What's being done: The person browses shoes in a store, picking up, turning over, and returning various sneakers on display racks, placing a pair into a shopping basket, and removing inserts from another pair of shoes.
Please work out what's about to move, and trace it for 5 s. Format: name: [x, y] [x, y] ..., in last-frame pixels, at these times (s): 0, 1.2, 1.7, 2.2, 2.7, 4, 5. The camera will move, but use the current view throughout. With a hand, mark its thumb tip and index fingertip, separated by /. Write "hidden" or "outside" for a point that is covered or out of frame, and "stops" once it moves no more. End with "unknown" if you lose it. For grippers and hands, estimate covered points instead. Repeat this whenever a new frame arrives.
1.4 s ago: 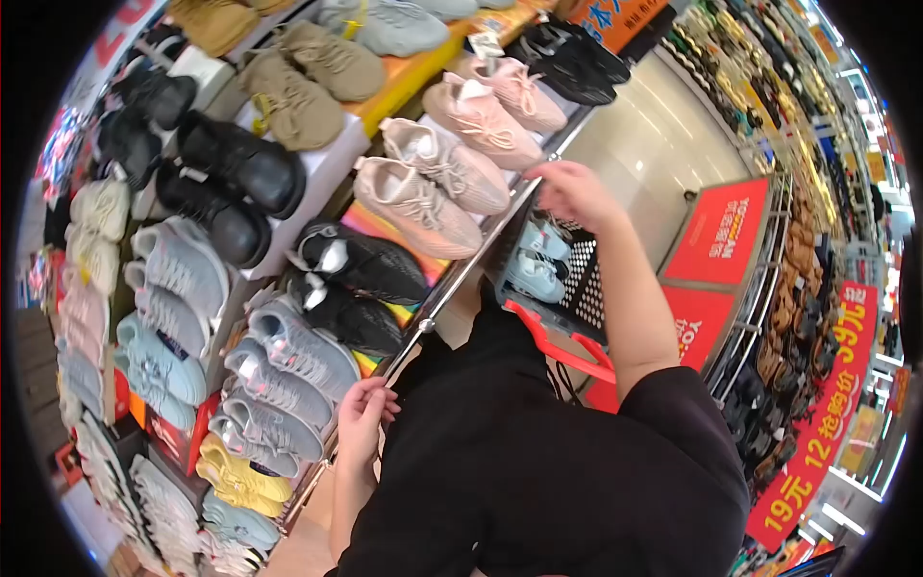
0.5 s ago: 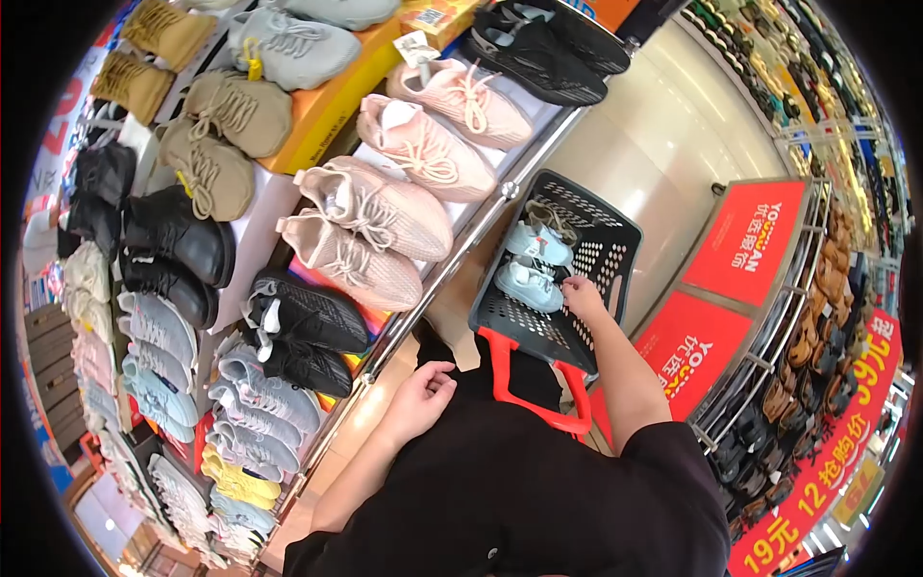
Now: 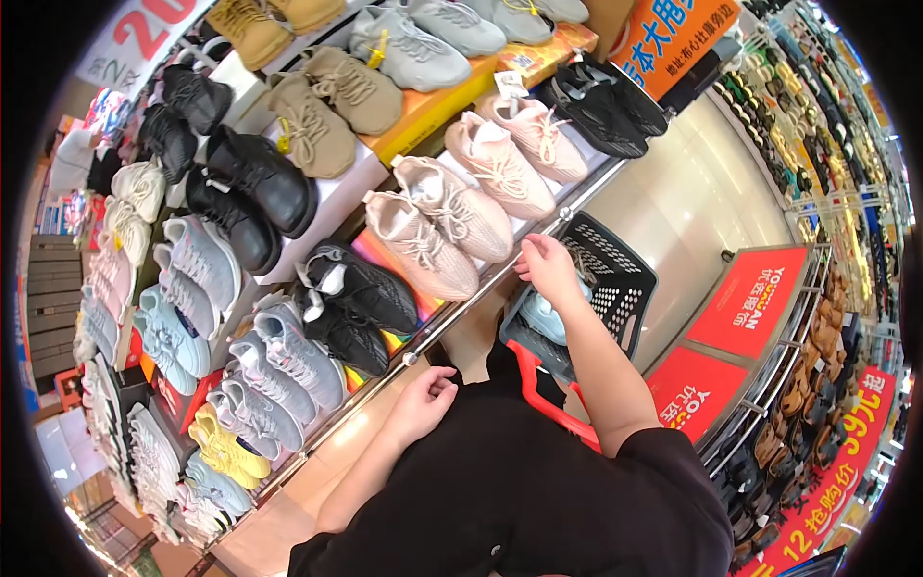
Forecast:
pair of pink-beige knit sneakers: [437, 226] [435, 277] [408, 293] [353, 317] [310, 314] [237, 424] [150, 392]
left hand: [455, 390]/[454, 374] [419, 397]/[404, 322] [383, 407]/[365, 331] [295, 379]/[328, 338] [307, 388]/[282, 343] [225, 479]/[215, 432] [135, 391]/[133, 390]
right hand: [526, 240]/[522, 239] [512, 342]/[494, 291] [467, 362]/[457, 297] [406, 368]/[400, 321] [366, 381]/[370, 305] [333, 431]/[276, 413] [388, 381]/[374, 358]

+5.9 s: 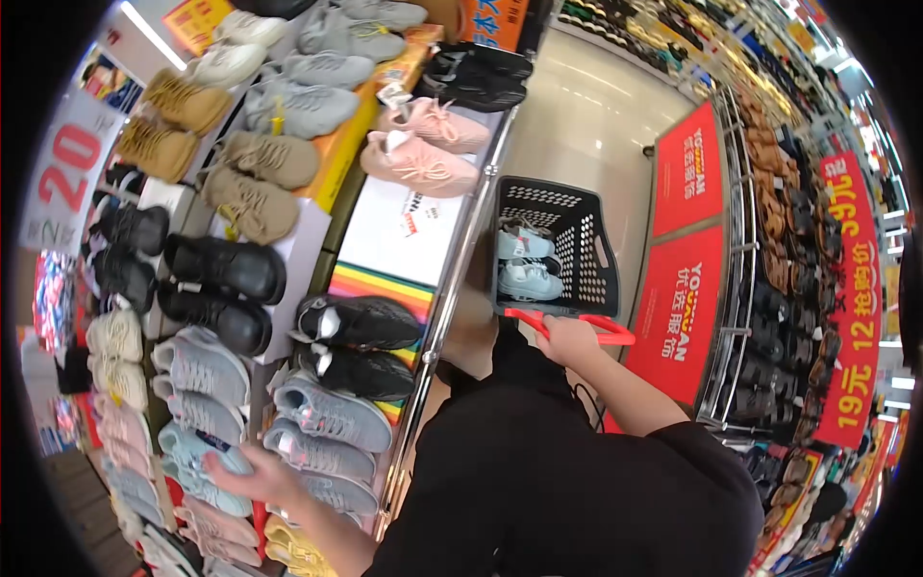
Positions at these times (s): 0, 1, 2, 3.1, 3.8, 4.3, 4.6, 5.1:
pair of light blue sneakers: [528, 264] [528, 264] [521, 248] [426, 242] [370, 253] [385, 240] stops
black shopping basket with red handle: [555, 252] [549, 216] [538, 221] [542, 250] stops
left hand: [234, 449]/[210, 452] [565, 354]/[565, 337] [550, 370]/[567, 342] [463, 352]/[429, 321] [398, 423]/[381, 407] [417, 407]/[409, 392] [425, 401]/[418, 387] [428, 401]/[422, 388]
right hand: [538, 336]/[549, 328] [541, 269]/[539, 265] [524, 247]/[517, 239] [451, 232]/[466, 208] [376, 214]/[386, 195] [448, 231]/[471, 216] [440, 234]/[464, 220] [443, 246]/[455, 213]

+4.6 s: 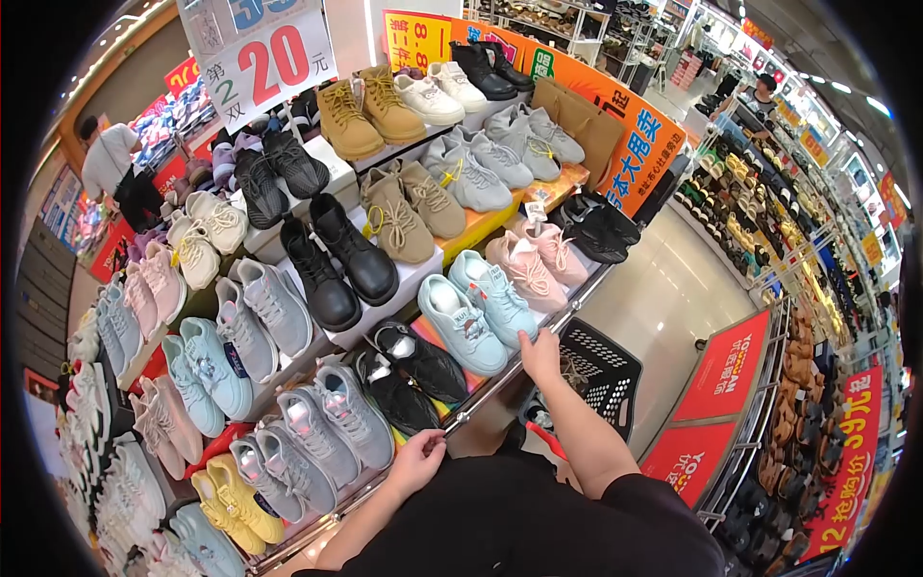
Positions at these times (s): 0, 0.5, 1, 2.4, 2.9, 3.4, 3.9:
black shopping basket with red handle: [588, 381] [588, 381] [588, 381] [625, 371] [647, 357] [650, 348] [635, 335]
left hand: [443, 446]/[442, 434] [445, 447]/[445, 436] [442, 441]/[442, 430] [519, 421]/[520, 412] [562, 415]/[563, 405] [570, 398]/[569, 389] [551, 351]/[552, 343]
right hand: [519, 333]/[540, 332] [516, 343]/[537, 324] [561, 410]/[570, 384] [573, 405]/[581, 405] [594, 392]/[600, 393] [605, 393]/[613, 395] [615, 386]/[618, 386]

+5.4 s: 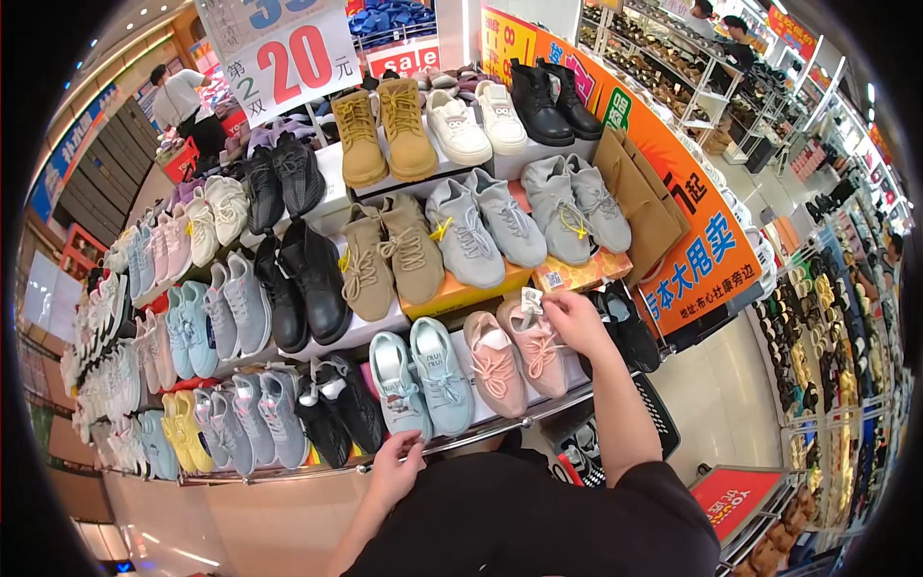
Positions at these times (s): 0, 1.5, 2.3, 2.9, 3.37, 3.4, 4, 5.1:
pair of khaki sneakers with yellow tag: [391, 257] [388, 256] [394, 289] [399, 381] [399, 384] [400, 386] [409, 385] [410, 383]
left hand: [423, 447]/[422, 435] [387, 440]/[387, 429] [364, 424]/[358, 405] [377, 414]/[366, 387] [382, 417]/[366, 380] [382, 416]/[366, 380] [385, 432]/[372, 391] [387, 438]/[370, 393]
right hand: [546, 306]/[543, 303] [416, 277]/[425, 288] [434, 329]/[426, 318] [459, 426]/[449, 406] [475, 412]/[454, 383] [473, 411]/[456, 383] [474, 414]/[465, 390] [494, 390]/[460, 380]

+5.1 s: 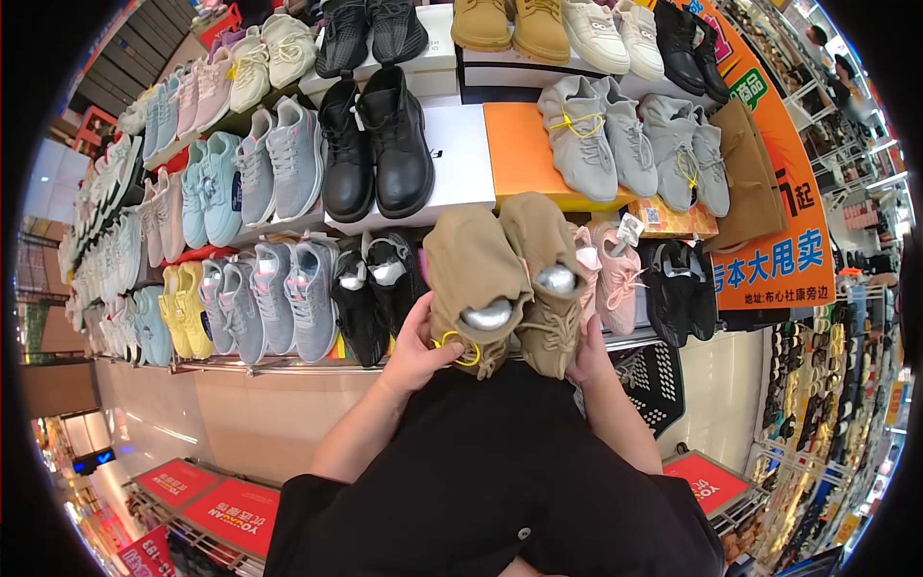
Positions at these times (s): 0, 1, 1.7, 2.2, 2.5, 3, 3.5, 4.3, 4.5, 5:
pair of khaki sneakers with yellow tag: [505, 286] [509, 273] [506, 272] [503, 274] [499, 271] [469, 280] [435, 296] [379, 299] [389, 295] [455, 294]
left hand: [462, 347]/[445, 287] [450, 290]/[440, 261] [488, 308]/[476, 260] [486, 304]/[466, 268] [471, 291]/[452, 243] [434, 271]/[421, 242] [397, 263]/[398, 247] [305, 276]/[327, 248] [329, 270]/[344, 252] [422, 277]/[425, 270]
right hand: [594, 316]/[548, 293] [568, 316]/[534, 277] [561, 325]/[534, 275] [557, 325]/[529, 279] [545, 334]/[540, 276] [514, 353]/[524, 287] [488, 369]/[479, 308] [475, 410]/[447, 369] [487, 391]/[466, 347] [474, 357]/[491, 250]

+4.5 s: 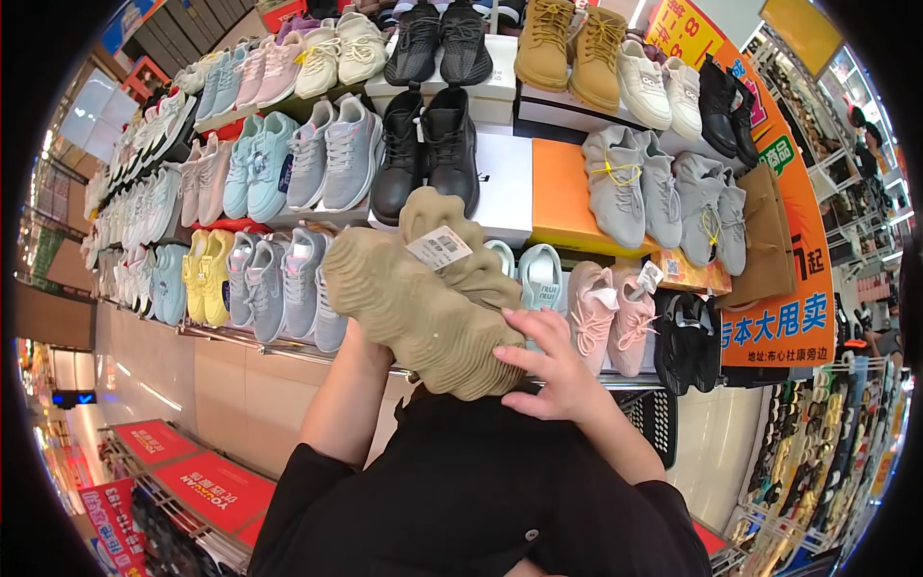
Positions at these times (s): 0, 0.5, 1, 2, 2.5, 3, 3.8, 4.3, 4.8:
pair of khaki sneakers with yellow tag: [430, 296] [490, 305] [471, 318] [507, 268] [526, 281] [526, 299] stops
left hand: [376, 262]/[393, 249] [460, 286]/[465, 280] [444, 299]/[438, 293] [519, 301]/[531, 278] [574, 357]/[598, 348] [461, 306]/[459, 276] [459, 307]/[442, 292] [482, 322]/[480, 316] [472, 324]/[473, 313]
right hand: [503, 401]/[493, 355] [499, 365]/[531, 271] [508, 329]/[508, 318] [536, 364]/[553, 290] [574, 325]/[558, 300] [588, 313]/[560, 294] [587, 294]/[567, 289] stops

